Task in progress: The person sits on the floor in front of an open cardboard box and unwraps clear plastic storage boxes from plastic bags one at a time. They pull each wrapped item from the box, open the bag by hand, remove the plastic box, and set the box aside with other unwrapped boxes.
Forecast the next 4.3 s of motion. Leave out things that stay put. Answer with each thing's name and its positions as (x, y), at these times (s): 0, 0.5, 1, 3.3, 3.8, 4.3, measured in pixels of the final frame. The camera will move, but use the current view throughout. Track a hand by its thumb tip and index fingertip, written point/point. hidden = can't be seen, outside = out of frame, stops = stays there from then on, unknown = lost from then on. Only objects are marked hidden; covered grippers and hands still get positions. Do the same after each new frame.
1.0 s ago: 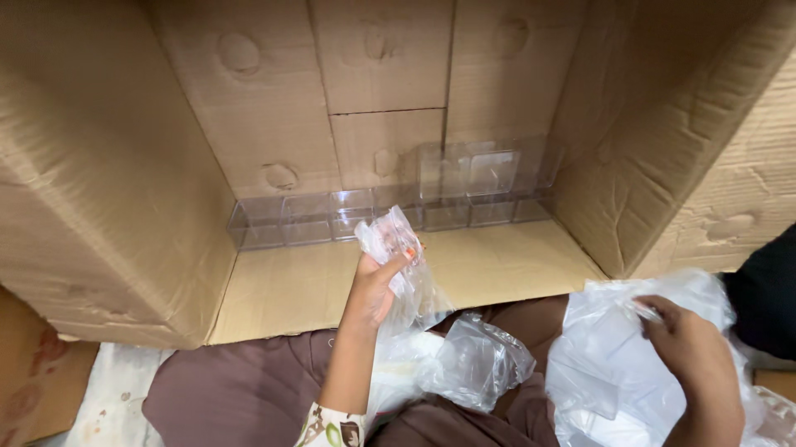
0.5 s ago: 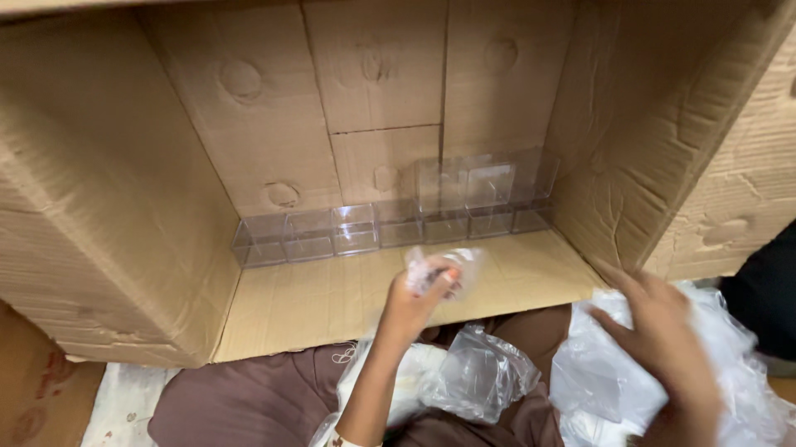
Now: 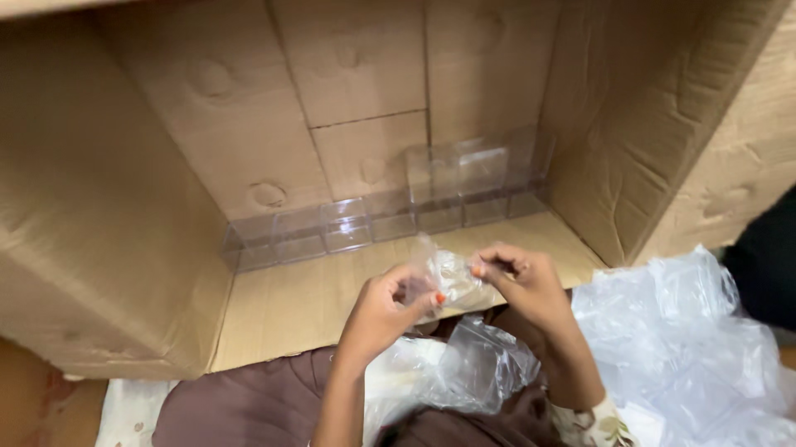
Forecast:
clear plastic bag: (448, 278) (468, 302) (461, 244) (650, 319) hidden hidden
pack of white plastic bags: (400, 382) (400, 382) (400, 382) hidden (388, 406) (391, 406)
crumpled transparent plastic wrapper: (488, 365) (488, 365) (488, 365) (488, 365) (488, 365) (506, 372)
left hand: (433, 302)/(430, 294) (439, 254)/(438, 249) (407, 205)/(396, 190) unknown
right hand: (478, 272)/(473, 263) (466, 259)/(461, 248) (467, 173)/(466, 165) (623, 325)/(661, 313) (440, 398)/(436, 385) (474, 427)/(451, 372)

